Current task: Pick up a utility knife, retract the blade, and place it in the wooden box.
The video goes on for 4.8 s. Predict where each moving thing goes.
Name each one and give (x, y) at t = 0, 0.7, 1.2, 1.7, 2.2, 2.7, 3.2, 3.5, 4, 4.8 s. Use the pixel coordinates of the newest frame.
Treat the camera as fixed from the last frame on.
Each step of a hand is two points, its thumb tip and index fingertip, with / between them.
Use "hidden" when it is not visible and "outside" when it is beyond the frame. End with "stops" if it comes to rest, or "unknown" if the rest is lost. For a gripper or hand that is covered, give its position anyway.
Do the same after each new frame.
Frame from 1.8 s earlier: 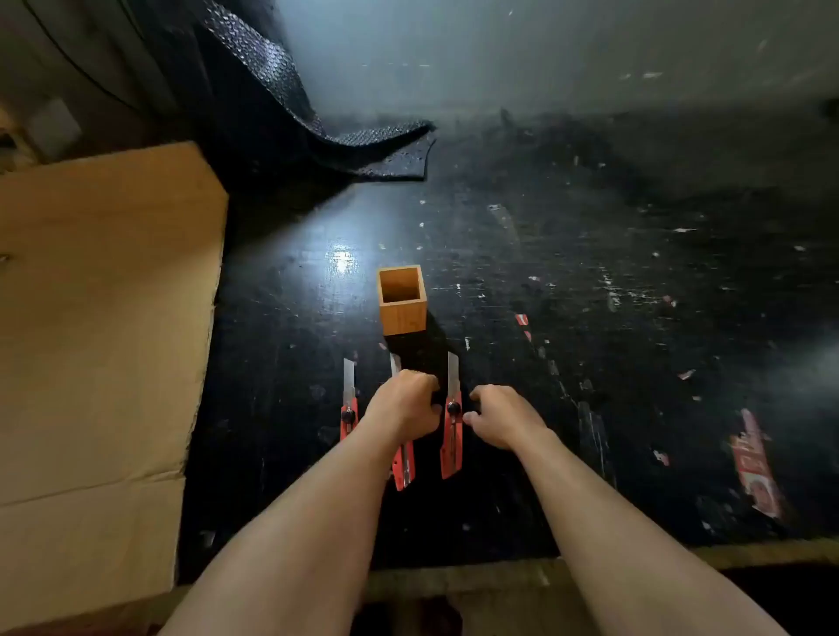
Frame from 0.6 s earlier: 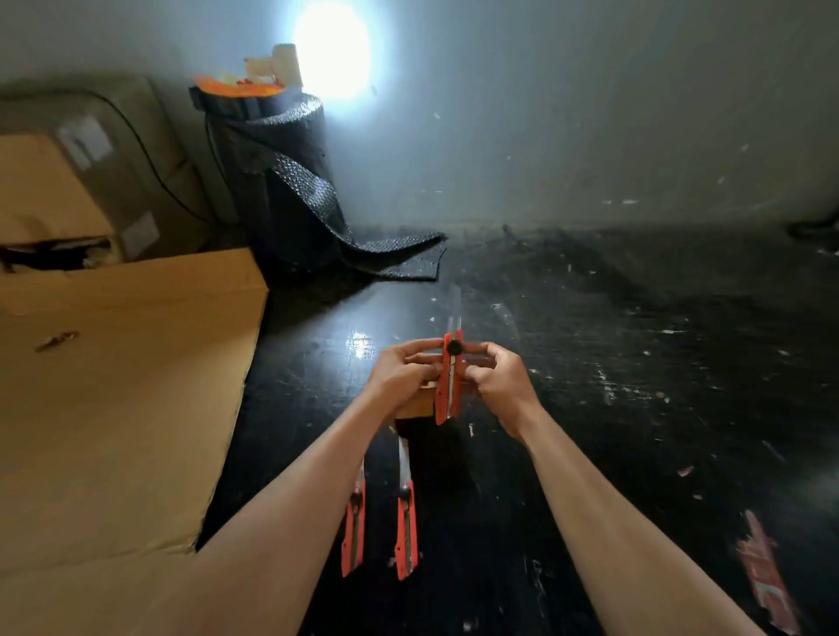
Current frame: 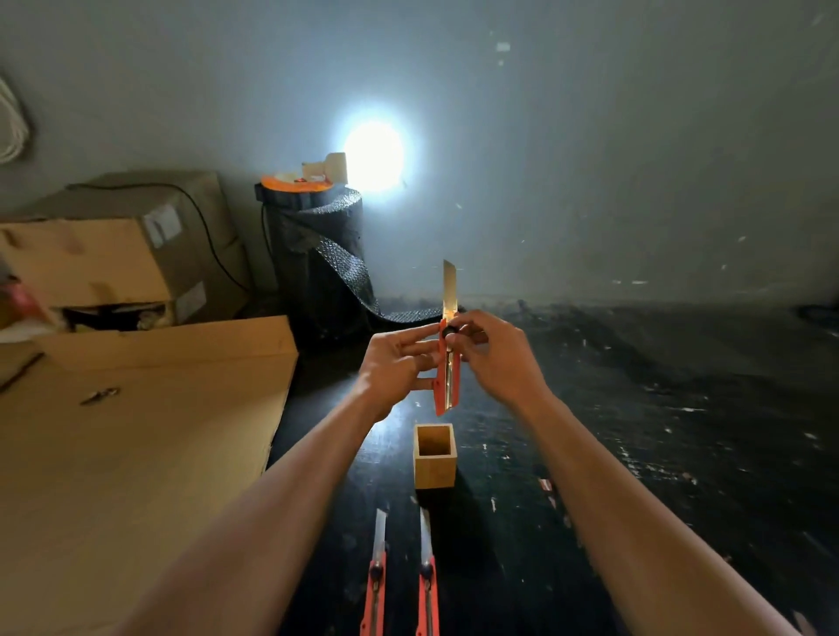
red utility knife: (448, 357) (446, 342) (439, 332) (431, 326) (430, 317) (425, 321) (425, 342) (432, 361) (438, 396) (440, 427)
left hand: (438, 362)/(442, 332) (433, 343)/(441, 316) (431, 333)/(439, 306) (421, 327)/(422, 294) (418, 320)/(418, 289) (414, 322)/(412, 291) (417, 344)/(417, 314) (424, 364)/(425, 337) (436, 440)/(414, 409) (439, 449)/(428, 424)
right hand: (451, 334)/(450, 323) (448, 328)/(444, 314) (442, 353)/(432, 335) (429, 356)/(431, 340) (423, 347)/(435, 334) (425, 353)/(425, 335) (425, 357)/(432, 339) (431, 340)/(434, 335) (439, 385)/(441, 386) (447, 415)/(449, 406)

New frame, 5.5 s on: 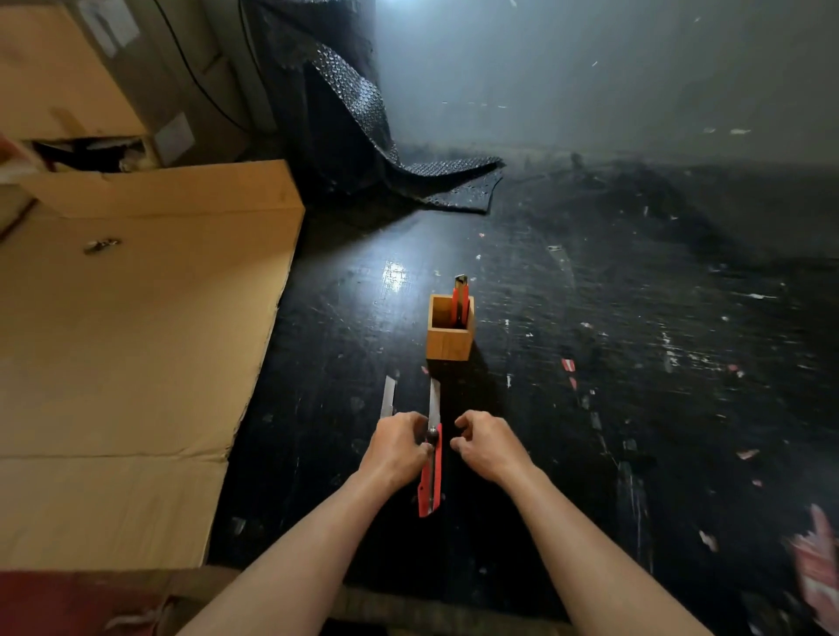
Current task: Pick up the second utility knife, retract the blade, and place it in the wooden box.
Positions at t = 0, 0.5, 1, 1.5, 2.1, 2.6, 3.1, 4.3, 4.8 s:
red utility knife: (430, 460) (435, 469) (445, 402) (445, 269) (453, 243) (461, 220) (465, 208) (459, 252) (463, 272)
left hand: (431, 445)/(429, 421) (430, 474)/(435, 450) (436, 417)/(441, 389) (433, 288)/(439, 247) (440, 257)/(446, 212) (449, 237)/(452, 194) (450, 229)/(455, 180) (446, 271)/(452, 228) (435, 301)/(428, 279)
right hand: (451, 442)/(455, 421) (436, 477)/(435, 461) (453, 423)/(452, 400) (453, 269)/(462, 235) (457, 260)/(456, 239) (460, 275)/(458, 243) (454, 261)/(469, 243) (462, 249)/(481, 209) (465, 255)/(471, 247)

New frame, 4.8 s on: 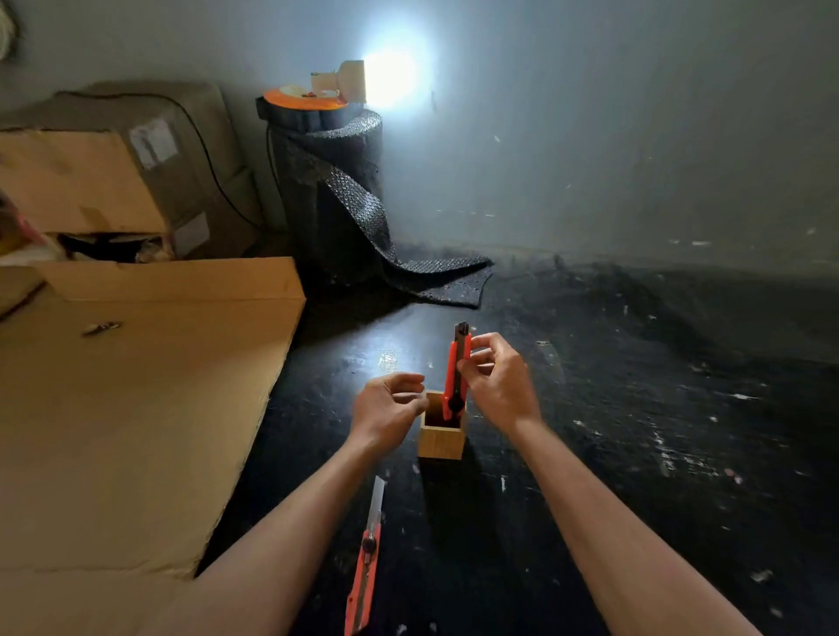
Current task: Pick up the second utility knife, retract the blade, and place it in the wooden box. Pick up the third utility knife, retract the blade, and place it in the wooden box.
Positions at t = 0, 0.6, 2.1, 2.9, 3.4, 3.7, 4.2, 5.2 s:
red utility knife: (456, 372) (435, 398) stops
red utility knife: (364, 570) (364, 570) (363, 573) (419, 436) (450, 378) (460, 378) (469, 375) (461, 367)
left hand: (430, 399)/(423, 376) (437, 430)/(429, 392) (363, 579)/(368, 553) (407, 450)/(415, 414) (433, 393)/(447, 348) (440, 392)/(458, 344) (455, 387)/(467, 343) (448, 377)/(454, 329)
right hand: (458, 357)/(464, 349) (438, 383)/(442, 381) (359, 570)/(361, 552) (428, 432)/(427, 409) (457, 357)/(452, 326) (468, 365)/(463, 339) (472, 413)/(468, 387) (452, 412)/(470, 395)

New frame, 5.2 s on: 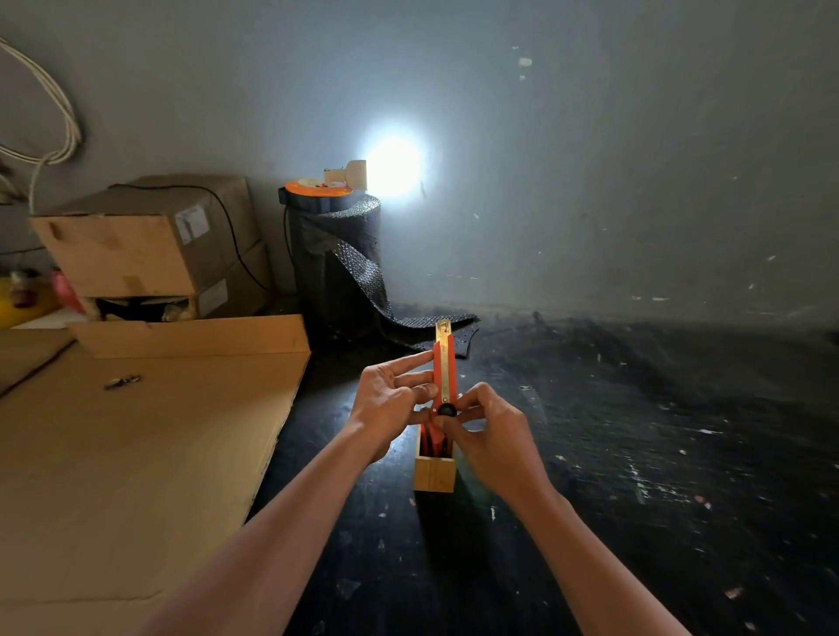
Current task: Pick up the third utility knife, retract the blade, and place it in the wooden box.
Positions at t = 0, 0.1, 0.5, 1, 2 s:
red utility knife: (444, 380) (444, 381) (442, 383) (435, 394) (442, 427)
left hand: (435, 392)/(439, 355) (436, 392)/(439, 355) (436, 392)/(437, 358) (429, 404)/(429, 371) (428, 453)/(421, 425)
right hand: (439, 419)/(453, 405) (437, 421)/(449, 397) (446, 426)/(442, 401) (435, 414)/(445, 405) (446, 422)/(446, 422)

